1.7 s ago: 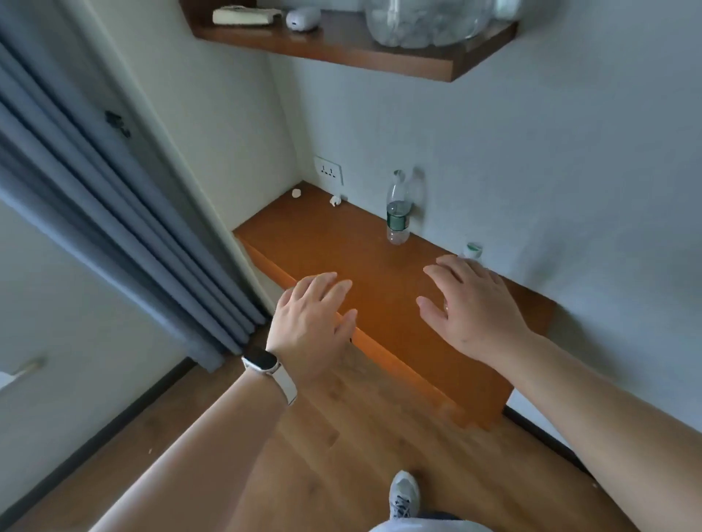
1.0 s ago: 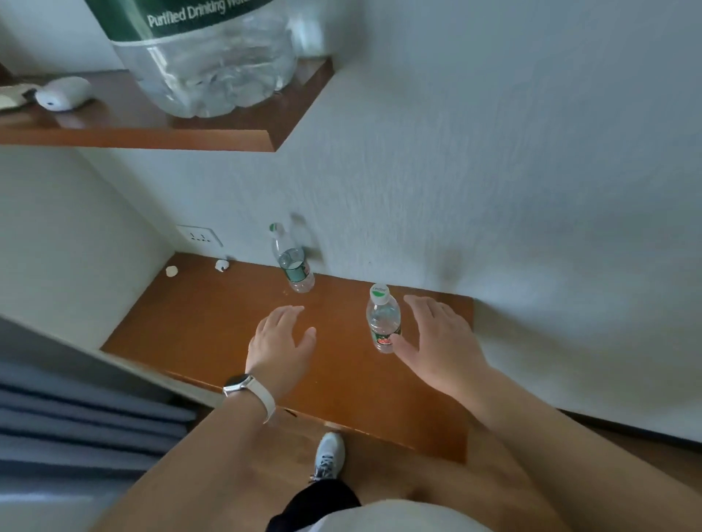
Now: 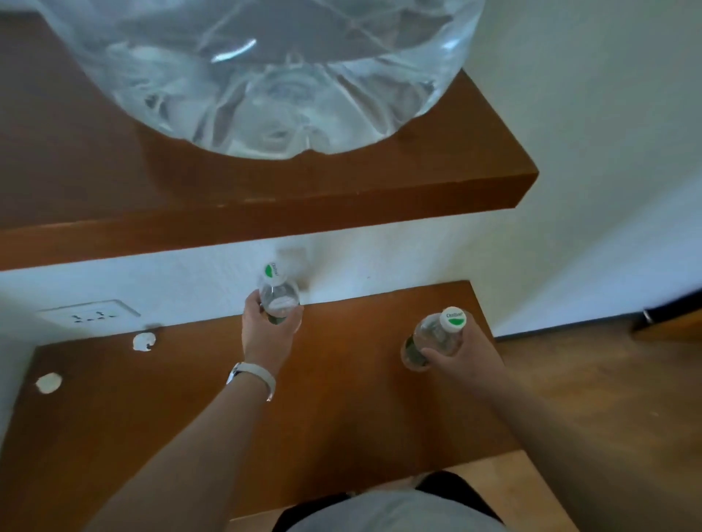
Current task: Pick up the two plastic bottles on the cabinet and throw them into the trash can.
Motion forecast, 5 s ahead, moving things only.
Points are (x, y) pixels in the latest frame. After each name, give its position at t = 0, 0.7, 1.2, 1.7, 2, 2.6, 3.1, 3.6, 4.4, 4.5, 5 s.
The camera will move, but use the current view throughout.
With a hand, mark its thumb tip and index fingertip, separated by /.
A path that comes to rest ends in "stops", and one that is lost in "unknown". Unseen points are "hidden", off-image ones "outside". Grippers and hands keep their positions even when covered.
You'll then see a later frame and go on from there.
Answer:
clear plastic bottle with green label: (279, 297) (412, 306) outside outside outside outside outside outside outside outside outside
clear plastic bottle with green label: (432, 339) (548, 360) outside outside outside outside outside outside outside outside outside
left hand: (300, 308)/(271, 291) (435, 321)/(411, 289) outside outside outside outside outside outside outside outside outside
right hand: (421, 354)/(438, 317) (521, 363)/(554, 336) outside outside outside outside outside outside outside outside outside

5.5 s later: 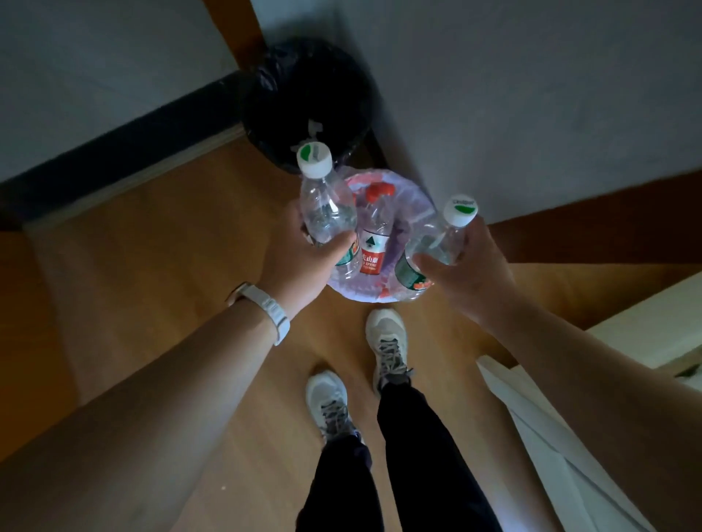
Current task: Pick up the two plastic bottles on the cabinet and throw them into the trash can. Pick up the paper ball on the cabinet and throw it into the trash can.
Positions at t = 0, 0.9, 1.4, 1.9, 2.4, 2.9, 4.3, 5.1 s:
clear plastic bottle with green label: (330, 216) (371, 226) (371, 226) (371, 226) (371, 226) hidden hidden hidden
clear plastic bottle with green label: (432, 250) (413, 227) (413, 227) (413, 227) (413, 227) hidden hidden hidden
left hand: (350, 238)/(329, 212) (347, 246)/(335, 217) (298, 385)/(311, 295) unknown
right hand: (413, 256)/(442, 219) (412, 245)/(427, 220) (444, 401)/(463, 312) unknown

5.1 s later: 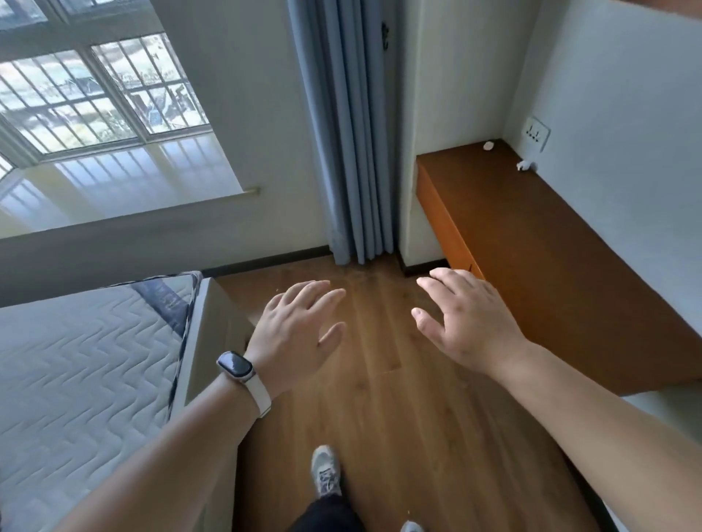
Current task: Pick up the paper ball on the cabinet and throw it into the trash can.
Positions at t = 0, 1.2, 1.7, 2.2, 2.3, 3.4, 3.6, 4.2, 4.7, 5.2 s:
small smooth white paper ball: (488, 145) (488, 145) (488, 145) (488, 145) (488, 145) (484, 157) (484, 153) (491, 129) (512, 124) (561, 181)
crumpled white paper ball: (523, 166) (523, 166) (523, 166) (523, 166) (523, 166) (519, 169) (514, 169) (518, 145) (534, 150) (577, 230)
left hand: (340, 324)/(337, 293) (381, 149)/(387, 138) (428, 127)/(435, 122) (463, 129)/(470, 123) (467, 130)/(474, 123) (481, 155)/(486, 154) (483, 152)/(487, 150) (491, 128)/(496, 127) (510, 125)/(517, 125) (555, 185)/(573, 183)
right hand: (418, 309)/(424, 285) (425, 148)/(437, 146) (464, 126)/(473, 127) (486, 136)/(499, 139) (490, 140)/(504, 142) (515, 167)/(523, 162) (512, 166)/(517, 164) (512, 139)/(520, 140) (528, 142)/(536, 144) (571, 215)/(587, 221)

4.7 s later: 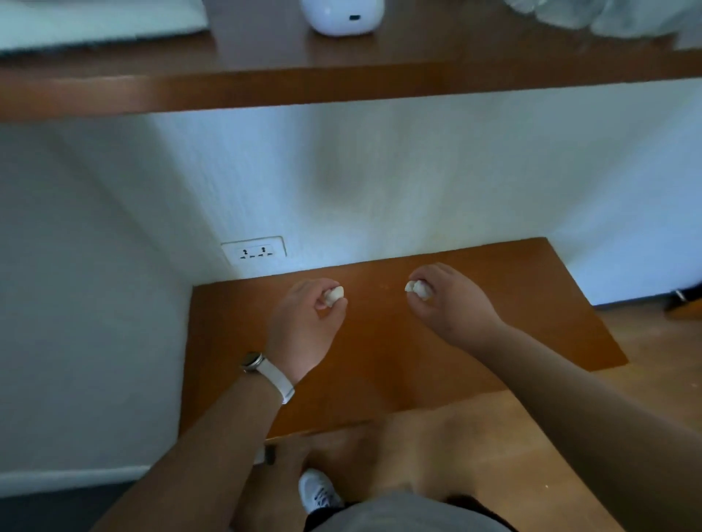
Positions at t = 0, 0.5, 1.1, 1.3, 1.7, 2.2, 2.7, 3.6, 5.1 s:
small smooth white paper ball: (333, 294) (596, 300) outside outside outside outside outside outside outside
crumpled white paper ball: (418, 289) (684, 316) outside outside outside outside outside outside outside
left hand: (342, 298)/(339, 287) (603, 309)/(602, 288) outside outside outside outside outside outside outside
right hand: (410, 291)/(409, 282) (678, 316)/(677, 302) outside outside outside outside outside outside outside

